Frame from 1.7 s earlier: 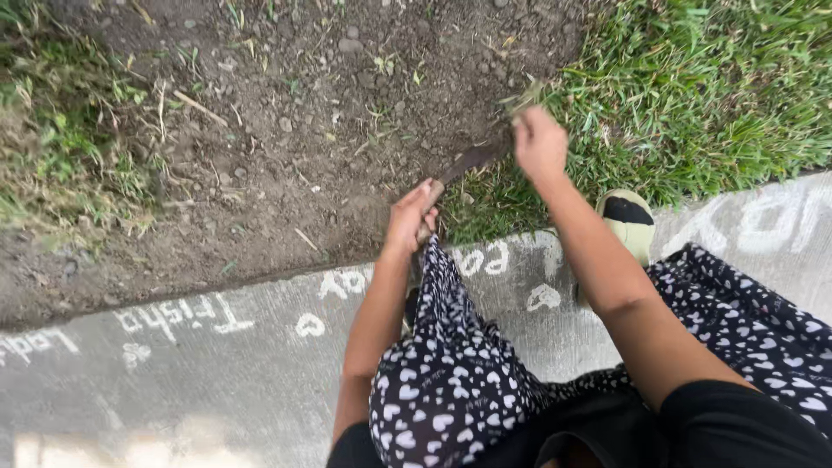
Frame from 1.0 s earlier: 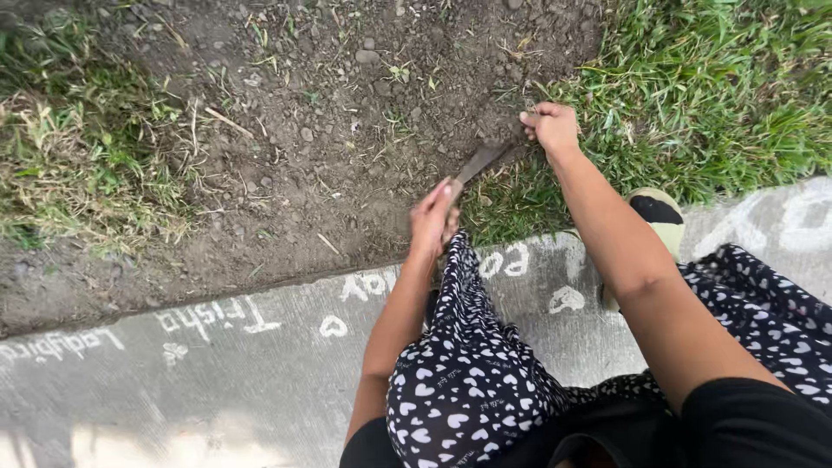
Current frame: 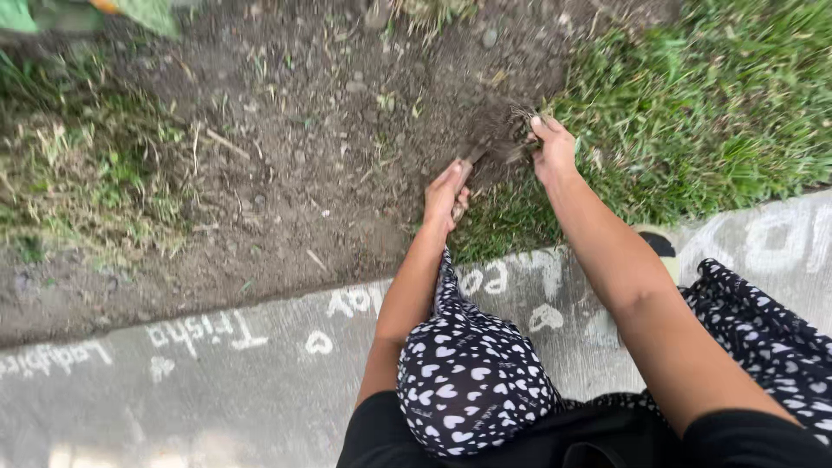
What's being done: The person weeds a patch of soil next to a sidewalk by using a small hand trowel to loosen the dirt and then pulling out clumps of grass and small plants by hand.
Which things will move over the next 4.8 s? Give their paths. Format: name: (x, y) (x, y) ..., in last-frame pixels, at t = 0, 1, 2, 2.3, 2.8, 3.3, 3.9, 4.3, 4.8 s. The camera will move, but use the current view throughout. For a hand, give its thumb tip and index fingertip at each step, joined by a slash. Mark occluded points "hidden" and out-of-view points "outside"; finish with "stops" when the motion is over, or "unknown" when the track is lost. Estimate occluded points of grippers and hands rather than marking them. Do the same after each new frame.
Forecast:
wooden-handled weeding blade: (468, 161) hidden (471, 206) (491, 186) (493, 182) (489, 185) (432, 192) (446, 172) (438, 188)
small grass tuft: hidden hidden (520, 125) (520, 128) (520, 125) (516, 134) (551, 161) (520, 92) (522, 164)
left hand: (452, 170)/(452, 161) (476, 159)/(465, 151) (456, 240)/(449, 228) (479, 206)/(474, 197) (479, 204)/(470, 195) (472, 199)/(475, 192) (435, 223)/(425, 213) (450, 186)/(437, 182) (436, 199)/(423, 194)
right hand: (531, 122)/(532, 118) (522, 162)/(500, 140) (519, 128)/(527, 121) (527, 126)/(524, 121) (524, 124)/(526, 123) (523, 141)/(526, 127) (557, 172)/(562, 164) (534, 119)/(515, 106) (544, 162)/(542, 158)

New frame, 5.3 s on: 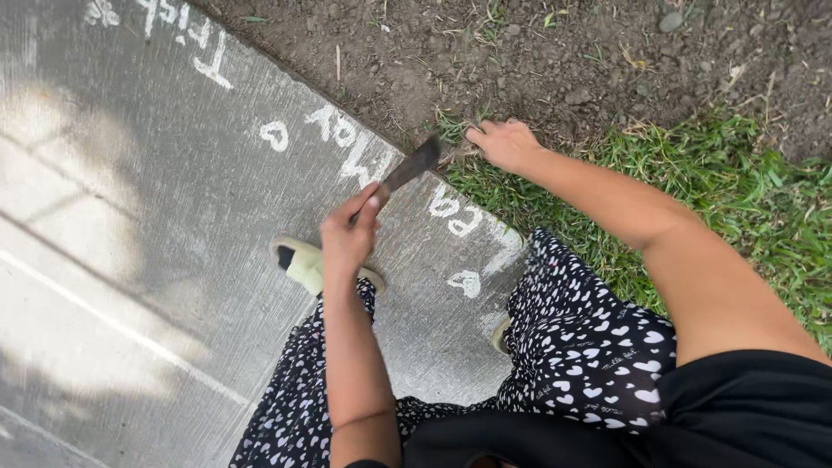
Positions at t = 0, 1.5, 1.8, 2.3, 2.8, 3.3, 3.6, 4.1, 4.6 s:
wooden-handled weeding blade: (400, 175) (463, 171) (450, 176) (441, 177) (438, 168) (435, 157) (438, 142) (429, 137) (437, 114)
small grass tuft: (471, 135) (504, 115) (500, 123) (482, 102) (476, 108) (550, 128) (556, 132) (512, 128) (582, 172)
left hand: (375, 200)/(374, 185) (442, 185)/(446, 179) (424, 196)/(426, 188) (422, 195)/(423, 189) (467, 174)/(459, 155) (418, 172)/(442, 157) (423, 153)/(430, 131) (412, 147)/(416, 123) (420, 116)/(428, 102)
right hand: (477, 151)/(480, 130) (496, 147)/(497, 112) (506, 137)/(503, 127) (477, 122)/(476, 107) (480, 139)/(474, 123) (559, 153)/(557, 147) (551, 172)/(550, 147) (493, 142)/(516, 143) (578, 170)/(574, 172)

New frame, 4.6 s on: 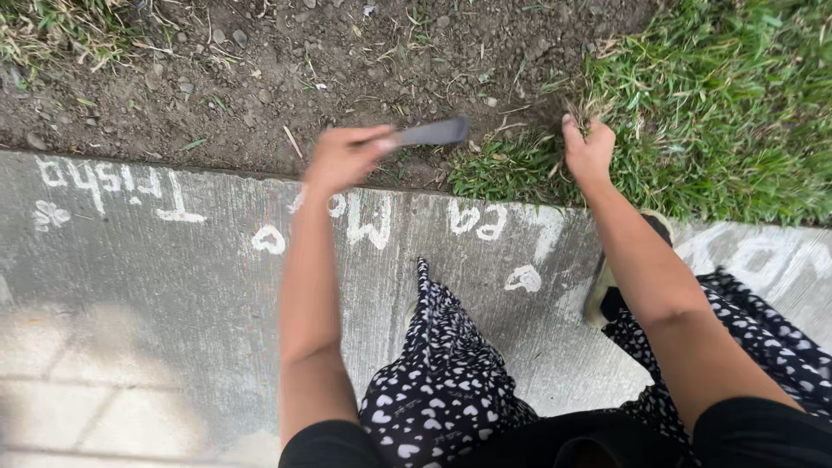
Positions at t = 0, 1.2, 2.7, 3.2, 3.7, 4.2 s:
wooden-handled weeding blade: (416, 135) (418, 148) (373, 142) (354, 164) (404, 171) (411, 165)
small grass tuft: (580, 114) (542, 124) (474, 3) hidden hidden hidden
left hand: (401, 146)/(401, 128) (411, 160)/(405, 135) (362, 164)/(353, 139) (328, 178)/(325, 154) (380, 178)/(380, 160) (389, 168)/(390, 153)
right hand: (575, 114)/(572, 118) (524, 125)/(525, 114) (436, 64)/(451, 45) (490, 58)/(498, 22) (469, 176)/(463, 157) (482, 163)/(486, 161)

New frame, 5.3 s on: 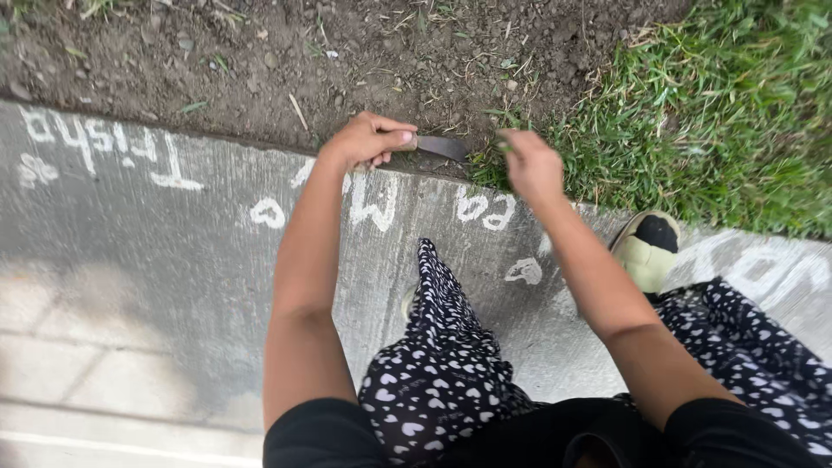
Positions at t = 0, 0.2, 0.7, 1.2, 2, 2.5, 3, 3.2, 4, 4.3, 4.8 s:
wooden-handled weeding blade: (432, 144) (423, 145) (409, 159) (441, 167) (422, 152) (423, 142) (424, 136) (407, 113) (399, 118) (403, 140) (413, 141)
left hand: (409, 136)/(414, 128) (403, 134)/(409, 129) (385, 163)/(386, 149) (415, 160)/(420, 156) (396, 153)/(399, 141) (395, 157)/(403, 127) (447, 113)/(441, 108) (449, 89)/(439, 98) (363, 106)/(368, 94) (382, 145)/(375, 124) (394, 154)/(389, 131)
right hand: (511, 141)/(506, 133) (480, 152)/(501, 133) (492, 159)/(508, 163) (556, 146)/(552, 164) (493, 184)/(481, 175) (484, 151)/(503, 175) (538, 139)/(534, 145) (471, 181)/(497, 179) (503, 148)/(498, 140) (523, 124)/(528, 109) (528, 154)/(541, 143)

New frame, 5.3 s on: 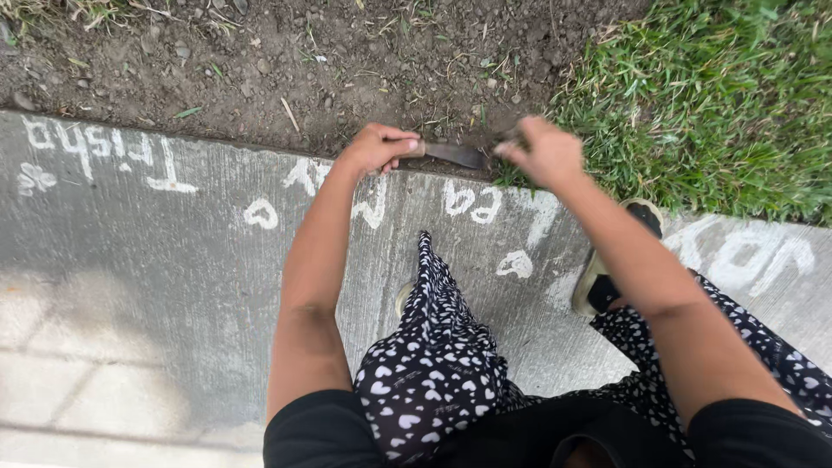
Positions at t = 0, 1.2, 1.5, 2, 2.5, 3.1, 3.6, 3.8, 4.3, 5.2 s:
wooden-handled weeding blade: (438, 152) (450, 153) (451, 153) (456, 134) (453, 138) (442, 150) (461, 139) (456, 149) (473, 123) (486, 130)
handful of grass and roots: (510, 138) (527, 151) (546, 141) (531, 157) (537, 133) (506, 140) (547, 121) (524, 122) (568, 122) (570, 121)
left hand: (416, 147)/(418, 139) (422, 154)/(418, 139) (428, 142)/(429, 140) (439, 128)/(442, 123) (436, 134)/(434, 123) (415, 158)/(413, 143) (442, 137)/(442, 129) (432, 151)/(434, 139) (457, 120)/(457, 109) (463, 135)/(465, 127)
right hand: (505, 156)/(523, 135) (522, 143)/(528, 141) (531, 136)/(542, 129) (529, 161)/(532, 153) (523, 147)/(540, 119) (514, 141)/(516, 137) (545, 120)/(562, 128) (518, 127)/(539, 129) (588, 100)/(570, 112) (559, 124)/(564, 113)

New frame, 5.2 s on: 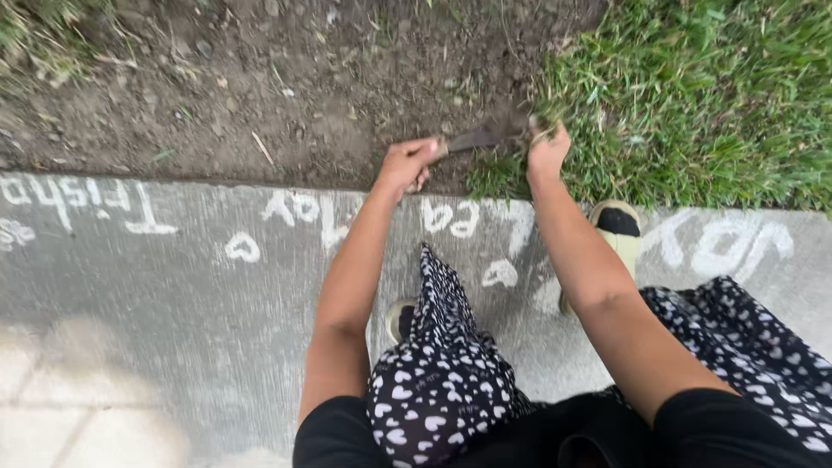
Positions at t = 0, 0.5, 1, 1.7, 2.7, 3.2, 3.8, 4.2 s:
wooden-handled weeding blade: (458, 143) (407, 145) (385, 174) (406, 184) (431, 168) (416, 179) (382, 178) (428, 180)
handful of grass and roots: (542, 126) (493, 126) (526, 127) (493, 167) (524, 159) (483, 179) (484, 165) (496, 160)
left hand: (435, 150)/(437, 142) (395, 154)/(394, 141) (363, 188)/(362, 170) (383, 186)/(384, 172) (414, 156)/(416, 144) (399, 179)/(394, 166) (359, 189)/(358, 172) (405, 181)/(405, 167)
right hand: (532, 130)/(536, 118) (499, 136)/(507, 122) (523, 133)/(526, 134) (484, 176)/(505, 182) (518, 165)/(521, 146) (504, 183)/(482, 178) (466, 163)/(490, 175) (480, 153)/(494, 160)

